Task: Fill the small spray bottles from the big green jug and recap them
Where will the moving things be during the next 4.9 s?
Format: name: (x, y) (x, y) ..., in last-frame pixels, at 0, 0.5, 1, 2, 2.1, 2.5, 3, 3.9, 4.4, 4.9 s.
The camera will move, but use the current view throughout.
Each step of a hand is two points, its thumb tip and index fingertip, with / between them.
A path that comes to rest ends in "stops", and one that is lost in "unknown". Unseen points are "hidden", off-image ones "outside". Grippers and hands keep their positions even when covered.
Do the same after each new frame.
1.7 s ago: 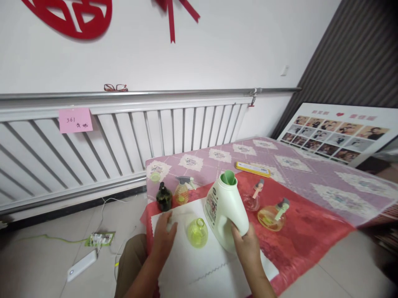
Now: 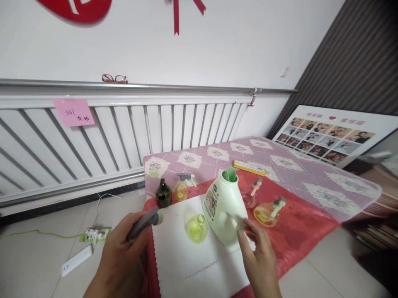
grey trigger spray head: (145, 223) (191, 258) (250, 211) (204, 209) (204, 211) (204, 215) (203, 216) stops
left hand: (149, 226)/(148, 217) (184, 266)/(191, 261) (184, 232)/(182, 214) (201, 236)/(198, 214) (201, 236)/(199, 215) (201, 236)/(200, 218) (202, 237)/(201, 219) (201, 233)/(196, 215) (199, 230)/(196, 216) (200, 224)/(200, 215)
right hand: (238, 231)/(241, 221) (198, 274)/(191, 257) (238, 219)/(239, 215) (201, 216)/(204, 218) (201, 218)/(202, 219) (201, 221)/(199, 217) (200, 222)/(199, 215) (198, 223)/(201, 216) (196, 223)/(204, 221) (200, 225)/(201, 211)

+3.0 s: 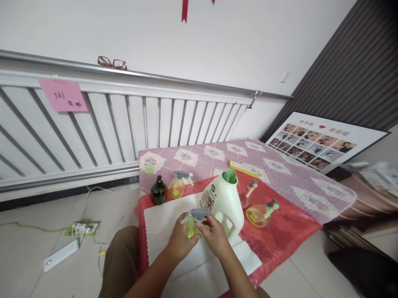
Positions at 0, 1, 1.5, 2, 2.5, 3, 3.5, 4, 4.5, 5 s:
yellow-green spray bottle: (191, 228) (191, 231) (191, 230) (193, 227) (195, 229) (197, 229) (194, 227) (196, 228) (195, 227) (198, 235)
left hand: (197, 236)/(197, 217) (196, 232)/(193, 213) (195, 229)/(193, 215) (197, 223)/(196, 214) (200, 227)/(193, 215) (200, 224)/(199, 214) (196, 223)/(193, 215) (197, 224)/(199, 215) (200, 223)/(201, 218) (200, 223)/(203, 217)
right hand: (197, 222)/(195, 215) (195, 222)/(198, 216) (193, 222)/(201, 221) (197, 224)/(198, 210) (197, 226)/(198, 220) (200, 224)/(198, 217) (202, 223)/(197, 217) (200, 222)/(201, 218) (200, 224)/(202, 221) (206, 224)/(211, 207)

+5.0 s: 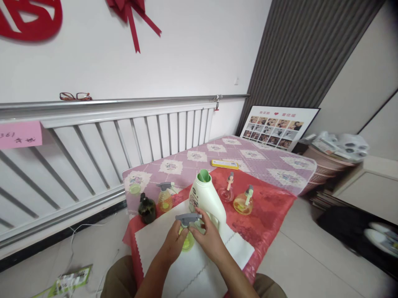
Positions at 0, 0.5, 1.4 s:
right hand: (192, 227)/(194, 209) (189, 227)/(185, 213) (190, 229)/(187, 215)

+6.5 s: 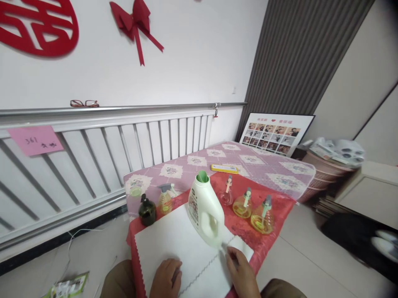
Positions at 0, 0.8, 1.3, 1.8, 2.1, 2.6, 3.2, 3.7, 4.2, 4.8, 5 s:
yellow-green spray bottle: (165, 204) (165, 204) (165, 204) (165, 204) (165, 203) (169, 207) (176, 236) (177, 240) stops
grey trigger spray head: (167, 188) (167, 188) (167, 188) (167, 188) (168, 187) (171, 188) (180, 211) (173, 212) (173, 213) (171, 220) (174, 225)
left hand: (177, 271)/(180, 263) (177, 271)/(181, 265) (166, 223)/(170, 221) (166, 226)/(171, 222) (166, 234)/(172, 226) (161, 223)/(161, 214) (176, 246)/(172, 219) (176, 249)/(171, 221) (177, 250)/(172, 222) stops
right hand: (227, 254)/(226, 249) (225, 256)/(224, 251) (170, 215)/(170, 199) (163, 194)/(166, 188) (161, 192)/(163, 193) (163, 196)/(164, 196) (171, 217)/(177, 212) (168, 223)/(170, 216) (171, 223)/(175, 216) (170, 224)/(174, 218) (170, 227)/(175, 215)

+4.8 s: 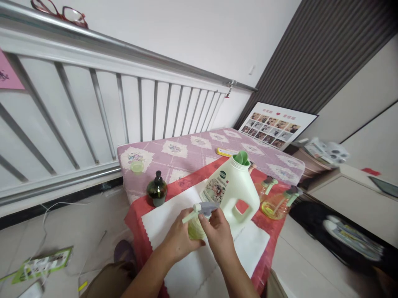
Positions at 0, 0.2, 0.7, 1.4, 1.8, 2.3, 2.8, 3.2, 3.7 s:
big green jug: (233, 190) (233, 190) (233, 190) (233, 190) (233, 190) (233, 190) (233, 190) (237, 195) (270, 237)
yellow-green spray bottle: (196, 228) (196, 225) (196, 224) (196, 222) (203, 231) (203, 231) (197, 227) (196, 224) (191, 218)
grey trigger spray head: (204, 209) (209, 215) (219, 211) (196, 166) (178, 191) (173, 205) stops
left hand: (202, 242)/(196, 209) (202, 242)/(194, 208) (198, 241)/(194, 208) (197, 239)/(192, 206) (203, 251)/(199, 212) (205, 253)/(200, 214) (200, 242)/(194, 210) (199, 240)/(193, 209) (194, 235)/(185, 203)
right hand: (201, 213)/(203, 206) (201, 216)/(203, 201) (205, 213)/(204, 203) (192, 169)/(191, 164) (184, 192)/(178, 189) (198, 200)/(193, 193) (250, 204)/(251, 198) (251, 203)/(250, 195) (283, 228)/(273, 216)

